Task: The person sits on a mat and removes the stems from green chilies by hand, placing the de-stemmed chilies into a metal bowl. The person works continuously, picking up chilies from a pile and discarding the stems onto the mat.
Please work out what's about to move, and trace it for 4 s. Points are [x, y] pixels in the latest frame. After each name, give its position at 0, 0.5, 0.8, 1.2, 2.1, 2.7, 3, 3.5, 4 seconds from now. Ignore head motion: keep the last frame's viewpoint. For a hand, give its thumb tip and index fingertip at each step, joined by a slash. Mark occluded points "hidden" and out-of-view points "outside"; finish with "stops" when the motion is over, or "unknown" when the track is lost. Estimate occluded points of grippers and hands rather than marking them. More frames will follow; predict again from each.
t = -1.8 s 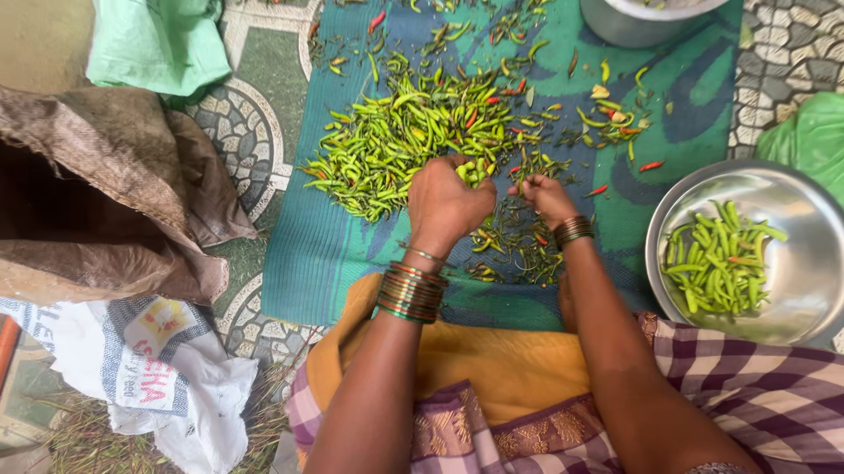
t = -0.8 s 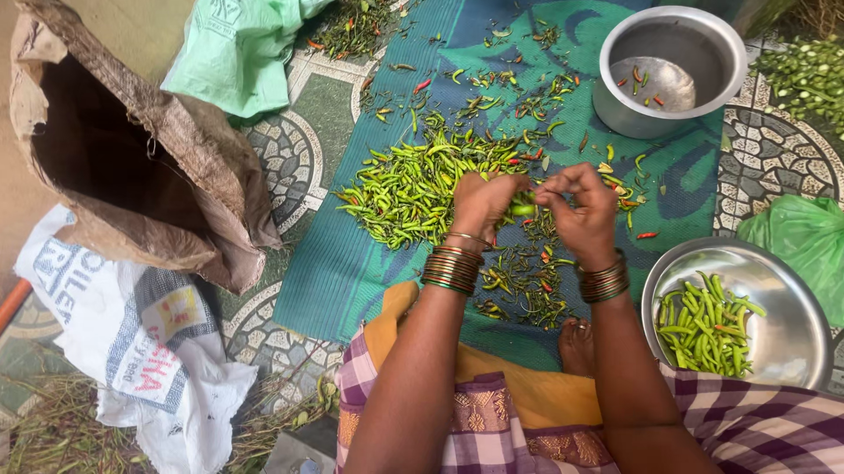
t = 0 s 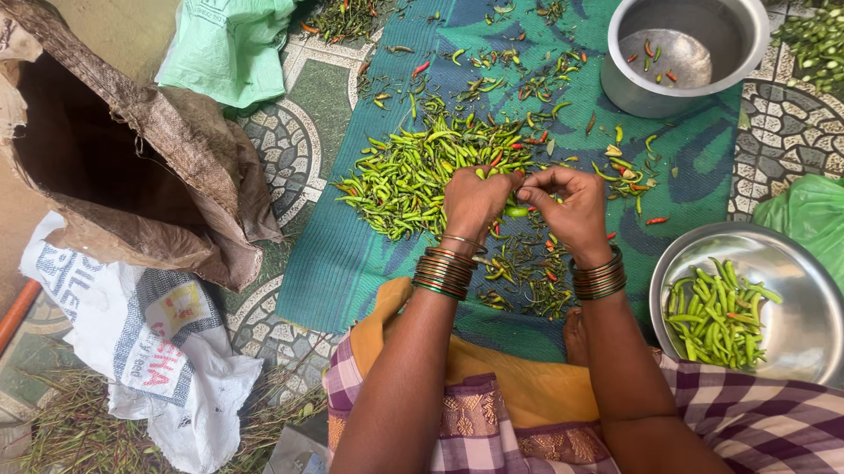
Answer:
bunch of green chilies: [508, 200] [474, 160] [479, 166] [479, 176] [485, 177] [474, 179] [467, 181] [486, 184] [549, 197]
left hand: [516, 178]/[501, 187] [495, 162]/[477, 167] [496, 166]/[485, 167] [499, 180]/[477, 169] [521, 182]/[484, 193] [496, 188]/[472, 183] [490, 192]/[464, 184] [501, 192]/[468, 194] [555, 183]/[550, 184]
right hand: [521, 190]/[524, 186] [544, 206]/[533, 198] [506, 266]/[495, 259] [500, 251]/[500, 247] [507, 197]/[505, 193] [497, 251]/[494, 246] [498, 257]/[495, 247] [529, 186]/[517, 183] [583, 173]/[557, 173]

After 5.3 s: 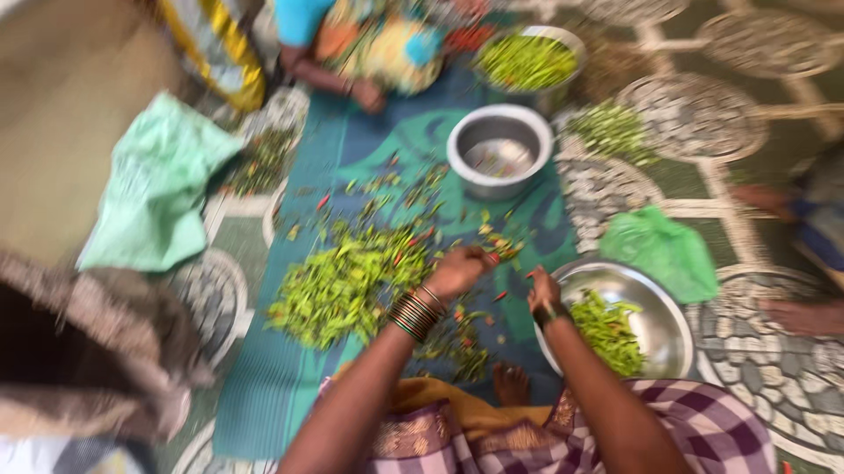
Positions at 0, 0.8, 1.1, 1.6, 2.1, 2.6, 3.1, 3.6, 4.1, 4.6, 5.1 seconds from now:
bunch of green chilies: hidden hidden [456, 300] [469, 266] [453, 304] [459, 312] [438, 292] [445, 301] [439, 299] [454, 306] [439, 308]
left hand: [491, 263]/[492, 267] [441, 385]/[406, 349] [435, 352]/[407, 337] [453, 300]/[426, 289] [421, 278]/[446, 281] [434, 273]/[455, 282] [451, 284]/[443, 273] [470, 301]/[465, 294] [461, 297]/[454, 282] [469, 300]/[463, 293] [451, 291]/[451, 287]
right hand: [526, 264]/[527, 265] [437, 294]/[440, 275] [453, 302]/[454, 289] [470, 245]/[463, 254] [439, 317]/[437, 311] [458, 296]/[443, 297] [484, 292]/[466, 274] [478, 298]/[476, 293] [491, 282]/[486, 273] [473, 290]/[471, 285] [486, 297]/[470, 272]

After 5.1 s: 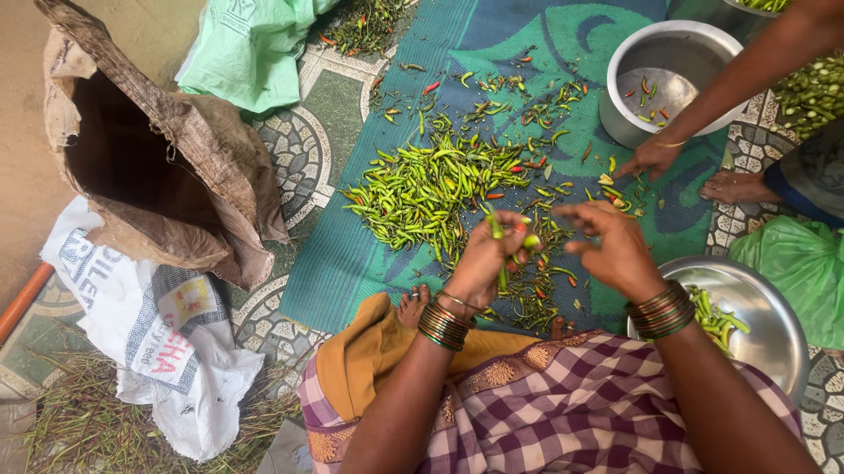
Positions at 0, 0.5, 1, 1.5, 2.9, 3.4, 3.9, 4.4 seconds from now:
bunch of green chilies: [506, 244] [512, 245] [525, 247] [526, 256] [482, 242] [490, 232] [494, 237] [492, 249]
left hand: [526, 230]/[526, 226] [531, 241]/[536, 235] [534, 267]/[523, 239] [560, 280]/[533, 255] [480, 213]/[485, 224] [512, 218]/[513, 226] [524, 229]/[520, 233] [486, 206]/[503, 225]
right hand: [562, 248]/[554, 216] [537, 239]/[528, 218] [521, 260]/[526, 253] [540, 249]/[540, 249] [506, 278]/[515, 266] [543, 245]/[546, 228] [533, 245]/[534, 238] [562, 235]/[563, 205]

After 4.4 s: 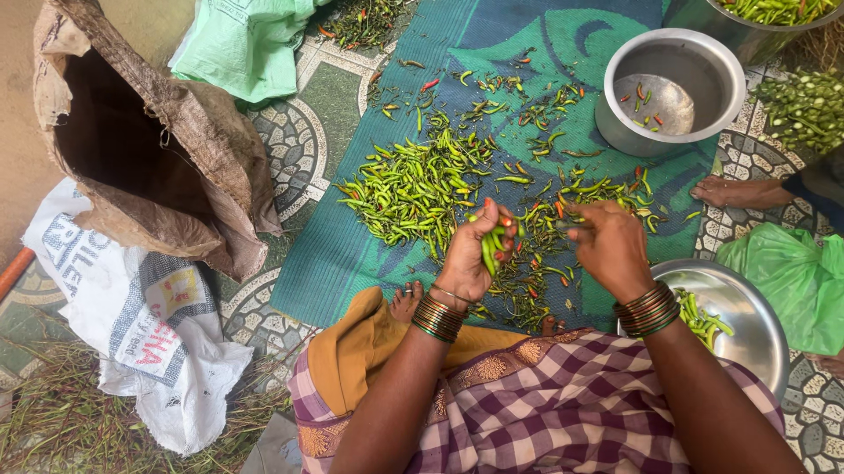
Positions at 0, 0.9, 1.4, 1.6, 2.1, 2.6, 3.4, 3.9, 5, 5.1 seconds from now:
bunch of green chilies: [494, 242] [488, 209] [445, 223] [427, 239] [419, 250] [430, 231] [521, 206] [534, 221] [493, 199] [510, 211]
handful of green chilies with stems: hidden hidden hidden hidden hidden [506, 203] [598, 213] [591, 233] [610, 232] [609, 228]
left hand: [491, 199]/[507, 219] [456, 169]/[480, 175] [427, 185]/[443, 202] [410, 200]/[424, 216] [409, 216]/[419, 228] [428, 193]/[434, 194] [549, 209]/[544, 209] [571, 225]/[563, 211] [504, 203]/[508, 179] [529, 225]/[537, 207]
right hand: [564, 231]/[567, 201] [526, 215]/[535, 219] [486, 257]/[487, 220] [485, 258]/[482, 226] [478, 242]/[488, 210] [504, 187]/[496, 190] [587, 190]/[579, 202] [570, 241]/[587, 246] [617, 196]/[601, 213] [623, 192]/[606, 210]

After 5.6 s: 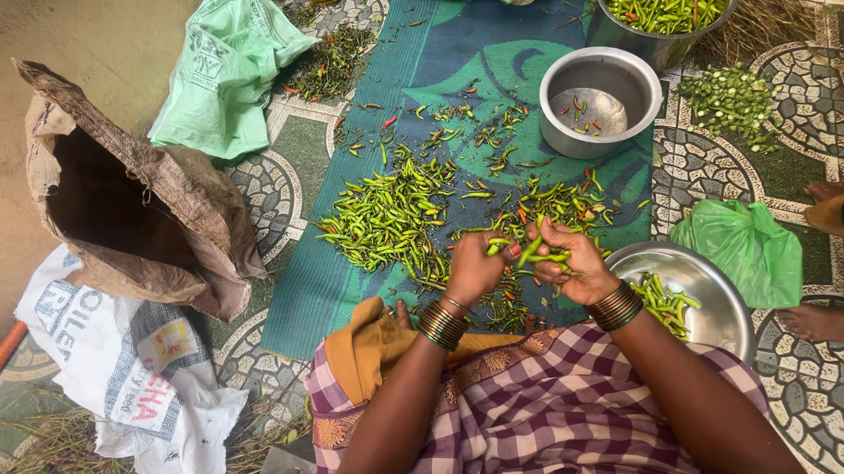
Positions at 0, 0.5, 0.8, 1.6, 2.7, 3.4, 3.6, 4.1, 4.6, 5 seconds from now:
bunch of green chilies: [496, 246] [470, 233] [482, 236] [509, 265] [502, 251] [485, 241] [485, 240] [504, 246] [503, 255] [504, 257]
handful of green chilies with stems: [543, 252] [566, 234] [555, 245] [557, 248] [562, 239] [556, 244] [560, 234] [546, 223] [539, 245] [552, 239]
left hand: [516, 250]/[509, 246] [489, 231]/[487, 227] [508, 232]/[511, 229] [513, 233]/[522, 243] [527, 257]/[524, 255] [509, 242]/[509, 234] [491, 244]/[495, 229] [532, 249]/[518, 244] [523, 259]/[521, 253] [503, 260]/[514, 254]
right hand: [547, 218]/[536, 237] [584, 203]/[565, 218] [564, 216]/[545, 233] [557, 219]/[539, 217] [528, 236]/[521, 231] [549, 211]/[545, 213] [558, 204]/[554, 200] [530, 217]/[534, 208] [528, 227]/[531, 211] [550, 212]/[555, 204]

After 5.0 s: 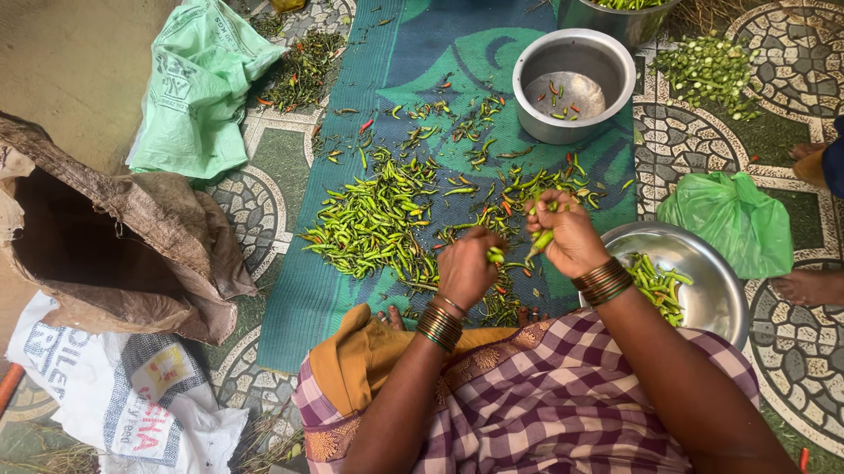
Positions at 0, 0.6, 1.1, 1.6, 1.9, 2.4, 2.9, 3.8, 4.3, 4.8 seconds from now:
bunch of green chilies: [494, 255] [506, 268] [450, 228] [567, 256] [646, 274] hidden hidden hidden hidden hidden
handful of green chilies with stems: [542, 233] [529, 246] [552, 228] [589, 251] hidden hidden hidden hidden hidden hidden
left hand: [493, 259]/[504, 251] [501, 270]/[517, 258] [476, 236]/[458, 227] [554, 204]/[583, 225] [625, 214]/[624, 233] [499, 190]/[515, 209] [386, 190]/[406, 190] [376, 209]/[408, 214] [380, 214]/[410, 222] [419, 214]/[427, 217]
right hand: [537, 205]/[542, 197] [514, 228]/[517, 223] [550, 202]/[548, 200] [579, 222]/[579, 224] [673, 211]/[676, 212] [563, 212]/[569, 202] [441, 275]/[439, 245] [485, 216]/[482, 207] [479, 238]/[479, 230] [460, 209]/[465, 220]

